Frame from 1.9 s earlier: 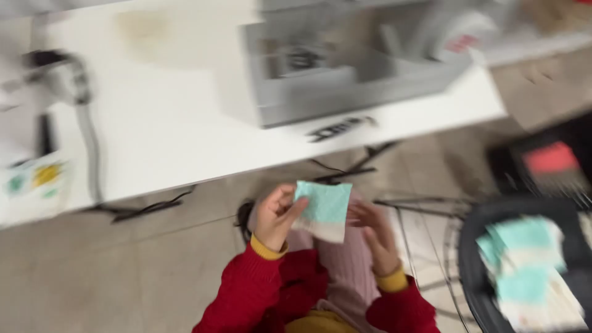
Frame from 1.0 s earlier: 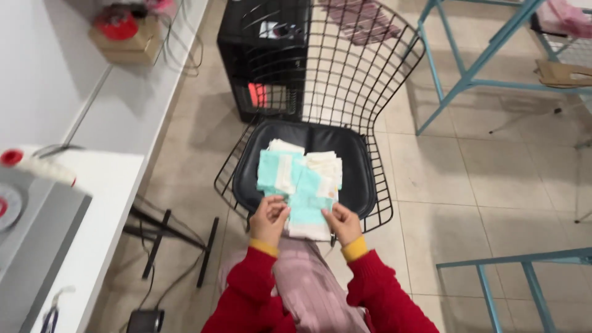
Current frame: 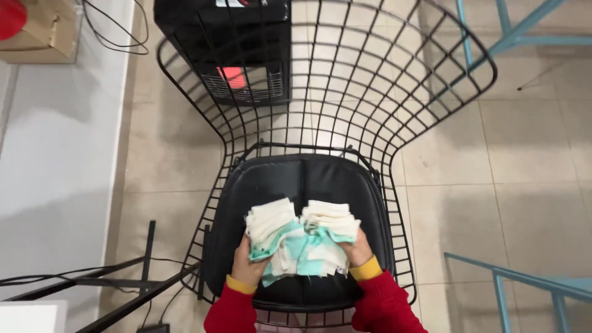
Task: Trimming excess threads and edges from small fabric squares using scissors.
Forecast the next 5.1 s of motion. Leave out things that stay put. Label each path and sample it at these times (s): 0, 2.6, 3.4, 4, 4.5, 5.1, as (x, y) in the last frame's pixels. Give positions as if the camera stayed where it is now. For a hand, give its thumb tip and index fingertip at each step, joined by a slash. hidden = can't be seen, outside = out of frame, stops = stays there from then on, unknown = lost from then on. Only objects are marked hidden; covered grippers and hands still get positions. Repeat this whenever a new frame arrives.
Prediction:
loose stack of teal and cream fabric squares: (274, 237) hidden hidden hidden outside outside
neat stack of cream and teal fabric squares: (327, 236) outside outside outside outside outside
right hand: (332, 240)/(331, 220) outside outside outside outside outside

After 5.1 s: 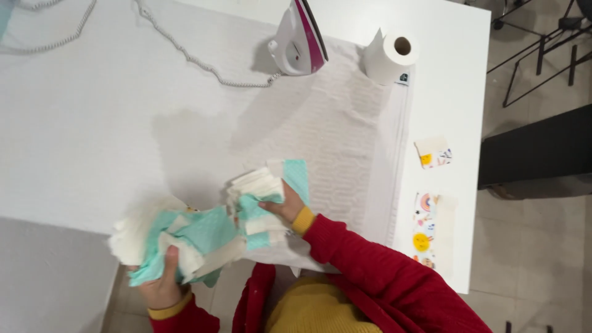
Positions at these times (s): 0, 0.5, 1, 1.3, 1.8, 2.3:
loose stack of teal and cream fabric squares: (174, 242) (165, 216) (171, 200) (177, 186) hidden hidden
neat stack of cream and teal fabric squares: (258, 205) (236, 192) (236, 192) (233, 191) (253, 183) (253, 183)
long teal and cream fabric piece: (291, 180) (283, 196) (289, 201) (342, 203) (425, 244) (449, 242)
left hand: (172, 246)/(143, 228) (165, 215)/(153, 198) (185, 198)/(174, 177) (239, 208)/(221, 177) (392, 230)/(391, 221) (421, 221)/(423, 203)
right hand: (259, 204)/(262, 182) (293, 177)/(309, 153) (299, 177)/(306, 175) (352, 197)/(356, 186) (422, 268)/(432, 240) (434, 263)/(455, 254)

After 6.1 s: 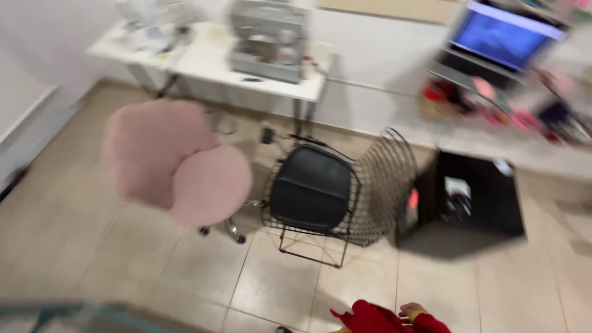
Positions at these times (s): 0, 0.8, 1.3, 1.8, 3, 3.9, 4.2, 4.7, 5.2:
right hand: (401, 311)/(396, 307) outside outside (582, 302)/(588, 295) outside outside outside outside outside

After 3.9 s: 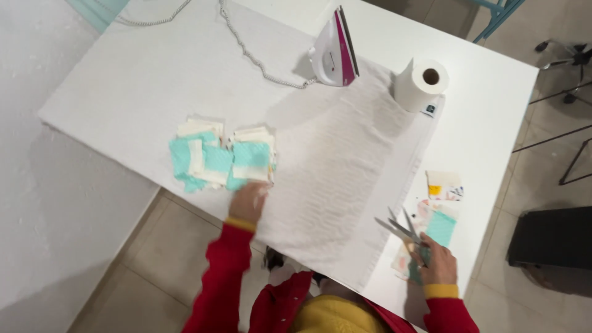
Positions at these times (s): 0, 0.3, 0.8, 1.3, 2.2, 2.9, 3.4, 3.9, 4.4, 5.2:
long teal and cream fabric piece: (437, 231) (437, 231) (437, 231) (437, 231) (437, 231) (437, 231) (412, 200) (461, 138) (474, 128) (474, 128)
long sun and rainbow print fabric piece: (421, 219) (421, 219) (421, 219) (421, 219) (421, 219) (421, 219) (400, 184) (452, 125) (458, 120) (458, 120)
small sun print fabric square: (445, 186) (445, 186) (445, 186) (445, 186) (445, 186) (454, 165) (454, 136) (448, 145) (435, 180) (435, 180)
silver metal scissors: (413, 239) (403, 248) (335, 195) (379, 209) (421, 266) outside (439, 211) (477, 140) (525, 223) (457, 255)
teal and cream fabric square: (251, 159) (258, 158) (281, 167) (333, 189) (373, 249) (406, 326) (413, 215) (447, 147) (480, 207) (398, 237)
left hand: (265, 194)/(267, 185) (261, 162)/(263, 145) (274, 176)/(275, 169) (308, 188)/(330, 193) (356, 233)/(372, 214) (444, 193)/(457, 169) (446, 131)/(446, 123) (442, 139)/(455, 133) (424, 167)/(434, 162) (389, 231)/(399, 232)
right hand: (414, 257)/(422, 237) (390, 258)/(408, 249) (306, 205)/(325, 184) (342, 207)/(358, 212) (385, 260)/(399, 272) outside (419, 214)/(431, 218) (457, 144)/(469, 148) (487, 213)/(500, 223) (420, 244)/(436, 251)

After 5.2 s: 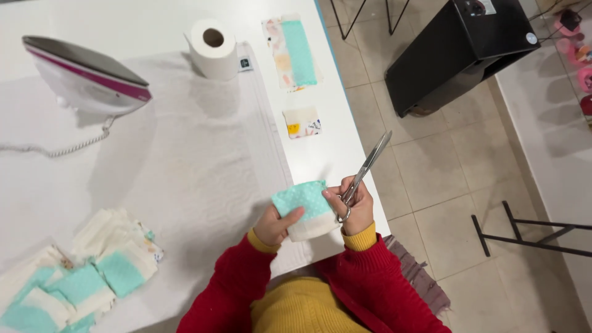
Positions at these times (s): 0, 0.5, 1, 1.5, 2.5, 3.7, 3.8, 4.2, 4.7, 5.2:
silver metal scissors: (356, 182) (381, 175) (383, 167) (386, 171) (368, 227) (365, 231) (365, 229) (366, 226) (361, 225) (359, 226)
teal and cream fabric square: (305, 210) (320, 206) (343, 205) (333, 203) (321, 194) (325, 197) (327, 200) stops
left hand: (297, 208)/(307, 199) (315, 208)/(320, 205) (351, 213)/(360, 195) (288, 200)/(339, 188) (318, 196)/(324, 185) (323, 199)/(322, 180) (326, 206)/(326, 188) stops
right hand: (327, 197)/(342, 192) (354, 199)/(370, 190) (375, 185)/(379, 187) (360, 198)/(377, 190) (371, 265)/(361, 243) (358, 258)/(364, 246) (357, 256)/(363, 244) (356, 250)/(361, 237) (352, 247)/(360, 244) (350, 248)/(357, 244)

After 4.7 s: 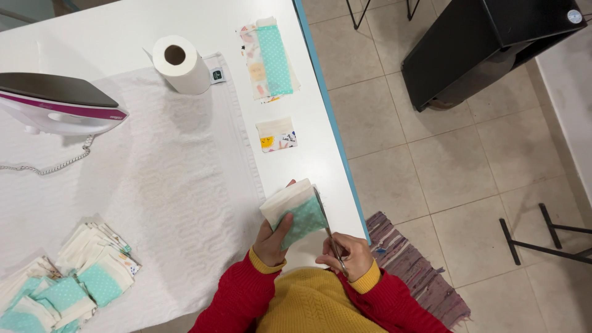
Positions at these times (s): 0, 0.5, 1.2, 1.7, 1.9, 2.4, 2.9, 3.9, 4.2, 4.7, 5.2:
silver metal scissors: (330, 236) (330, 236) (334, 201) (309, 223) (292, 249) (323, 242) (324, 242) (330, 241) stops
teal and cream fabric square: (293, 212) (293, 212) (288, 207) (277, 200) (289, 203) (279, 194) (279, 196) (289, 203) (291, 205) (299, 214) (301, 219)
left hand: (289, 214)/(294, 190) (289, 214)/(294, 191) (283, 211)/(288, 186) (263, 203)/(304, 200) (262, 199)/(288, 189) (273, 208)/(280, 190) (276, 211)/(281, 194) (285, 217)/(291, 202) (286, 218)/(292, 202) (293, 224)/(301, 213) (295, 226)/(302, 218)
right hand: (317, 259)/(328, 255) (317, 259)/(327, 255) (316, 223)/(316, 213) (302, 215)/(296, 202) (306, 236)/(301, 228) (317, 277)/(317, 262) (308, 271)/(318, 256) (313, 266)/(323, 256) (315, 263)/(326, 258) (318, 259)/(326, 254) (318, 259)/(327, 259)

